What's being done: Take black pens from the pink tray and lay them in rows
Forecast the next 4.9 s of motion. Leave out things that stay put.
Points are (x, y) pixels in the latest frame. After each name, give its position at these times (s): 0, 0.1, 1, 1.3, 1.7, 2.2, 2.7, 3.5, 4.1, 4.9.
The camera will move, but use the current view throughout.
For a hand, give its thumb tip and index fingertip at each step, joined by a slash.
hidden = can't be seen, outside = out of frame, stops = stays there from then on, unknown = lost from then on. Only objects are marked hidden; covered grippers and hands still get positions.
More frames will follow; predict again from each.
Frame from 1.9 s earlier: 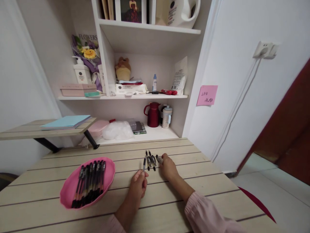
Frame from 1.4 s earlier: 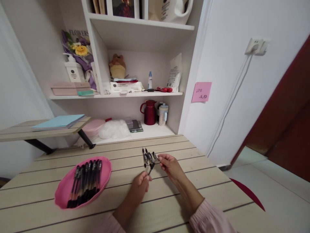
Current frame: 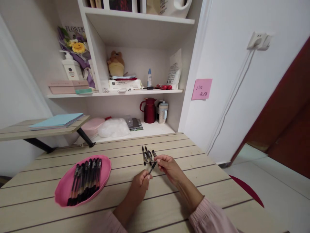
clear and black pen cap: (154, 153) (154, 153) (154, 153) (154, 153) (154, 153) (154, 153) (154, 153) (160, 149) (156, 155) (154, 160)
left hand: (150, 176)/(152, 180) (151, 176)/(152, 181) (151, 176)/(152, 181) (151, 175)/(152, 180) (151, 175)/(152, 180) (149, 173)/(152, 181) (150, 173)/(152, 176) (147, 170)/(149, 175) (150, 172)/(151, 178) (150, 174)/(151, 176)
right hand: (156, 161)/(155, 160) (156, 160)/(158, 163) (155, 163)/(155, 162) (155, 162)/(155, 161) (155, 162)/(159, 164) (155, 162)/(155, 162) (156, 159)/(156, 160) (159, 152)/(160, 154) (154, 159)/(155, 156) (151, 163)/(151, 160)

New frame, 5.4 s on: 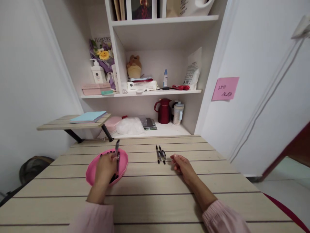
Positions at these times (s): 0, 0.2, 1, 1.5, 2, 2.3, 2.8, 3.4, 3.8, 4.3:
black gel pen: (117, 151) (109, 161) hidden hidden hidden hidden hidden hidden hidden hidden
black gel pen: (162, 155) (162, 155) (162, 153) (147, 163) (151, 162) (158, 164) (162, 165) stops
clear and black pen cap: (118, 144) (110, 154) hidden hidden hidden hidden hidden hidden hidden hidden
left hand: (117, 158)/(118, 161) (108, 164)/(108, 166) (155, 172)/(158, 173) (150, 161)/(150, 160) (153, 163)/(155, 164) (160, 168)/(161, 169) (162, 171)/(164, 171) stops
right hand: (174, 155)/(172, 158) (173, 156)/(172, 159) (167, 162)/(167, 163) (155, 174)/(158, 177) (169, 161)/(167, 157) (170, 161)/(169, 159) (170, 156)/(170, 156) (168, 157)/(168, 157) (167, 158)/(168, 159) (168, 158)/(166, 158)

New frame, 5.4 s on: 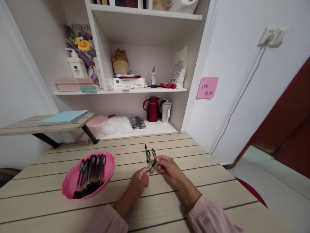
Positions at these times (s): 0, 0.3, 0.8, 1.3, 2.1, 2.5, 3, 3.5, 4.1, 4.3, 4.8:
black gel pen: (152, 166) (152, 166) (151, 167) (151, 167) (144, 163) (151, 164) (151, 166) (152, 167) (99, 159) (97, 163) hidden
clear and black pen cap: (154, 153) (154, 153) (154, 153) (154, 153) (156, 151) (164, 151) (158, 156) (155, 160) (101, 153) (98, 156) hidden
left hand: (150, 174)/(154, 173) (150, 174)/(153, 173) (150, 173)/(153, 173) (151, 174)/(154, 173) (146, 168)/(147, 170) (149, 172)/(151, 174) (150, 173)/(153, 174) (150, 174)/(153, 177) (97, 165)/(99, 168) (96, 167)/(95, 168) (116, 163)/(117, 164)
right hand: (156, 159)/(156, 161) (156, 159)/(156, 160) (156, 159)/(157, 161) (156, 160)/(156, 162) (154, 155)/(155, 152) (163, 150)/(164, 149) (155, 158)/(156, 157) (151, 161)/(152, 162) (157, 157)/(156, 161) (156, 158)/(155, 162) (154, 163)/(155, 166)

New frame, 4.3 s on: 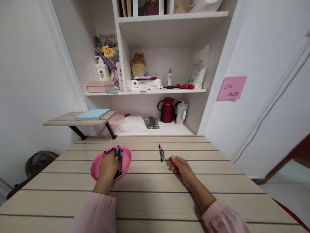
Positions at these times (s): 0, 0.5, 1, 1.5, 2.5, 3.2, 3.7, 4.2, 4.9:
black gel pen: (160, 153) (160, 153) (159, 154) (148, 165) (159, 165) stops
left hand: (116, 157)/(116, 158) (134, 156)/(134, 157) (152, 167)/(153, 167) (152, 166)/(151, 166) (158, 171)/(160, 168) stops
right hand: (171, 157)/(170, 161) (168, 161)/(169, 165) (162, 163)/(162, 163) (160, 166)/(162, 169) (169, 155)/(169, 155) (166, 158)/(167, 158) (167, 157)/(166, 159) (167, 159)/(166, 159) (166, 160)/(168, 162)

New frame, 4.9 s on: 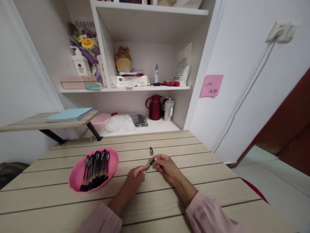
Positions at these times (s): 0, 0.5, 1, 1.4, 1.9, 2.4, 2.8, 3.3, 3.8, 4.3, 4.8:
black gel pen: (149, 165) (149, 166) (149, 165) (149, 165) (143, 161) (145, 160) (147, 160) (151, 153) (151, 155) (148, 156) (112, 155)
clear and black pen cap: (151, 151) (151, 151) (151, 151) (151, 151) (151, 151) (154, 148) (154, 148) (155, 148) (155, 150) (151, 149) (111, 142)
left hand: (146, 173)/(149, 168) (147, 173)/(149, 167) (147, 172)/(149, 167) (146, 173)/(149, 167) (142, 168)/(145, 165) (143, 168)/(145, 165) (144, 168)/(147, 166) (148, 159)/(152, 157) (149, 161)/(153, 161) (146, 164)/(147, 164) (114, 156)/(114, 161)
right hand: (154, 159)/(156, 160) (155, 157)/(155, 160) (154, 158)/(156, 161) (154, 158)/(155, 160) (153, 148)/(155, 152) (153, 148)/(154, 150) (154, 146)/(157, 147) (153, 148)/(154, 148) (153, 151)/(152, 152) (147, 156)/(151, 161) (147, 157)/(149, 162)

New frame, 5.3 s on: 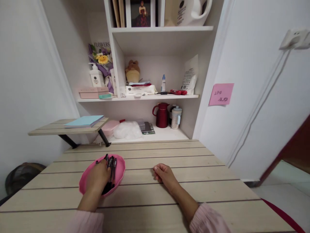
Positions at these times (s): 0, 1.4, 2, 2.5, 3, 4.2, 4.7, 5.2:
pink tray of black pens: (103, 175) (103, 175) (103, 175) (103, 175) (103, 175) (111, 169) (117, 165) (123, 160)
left hand: (108, 168)/(108, 167) (142, 161)/(143, 159) unknown
right hand: (154, 166)/(155, 172) (162, 166)/(164, 169) (175, 153)/(173, 150) (183, 149)/(189, 135) (172, 153)/(171, 145) (167, 198)/(176, 206) (168, 191)/(174, 198) (167, 191)/(173, 199)

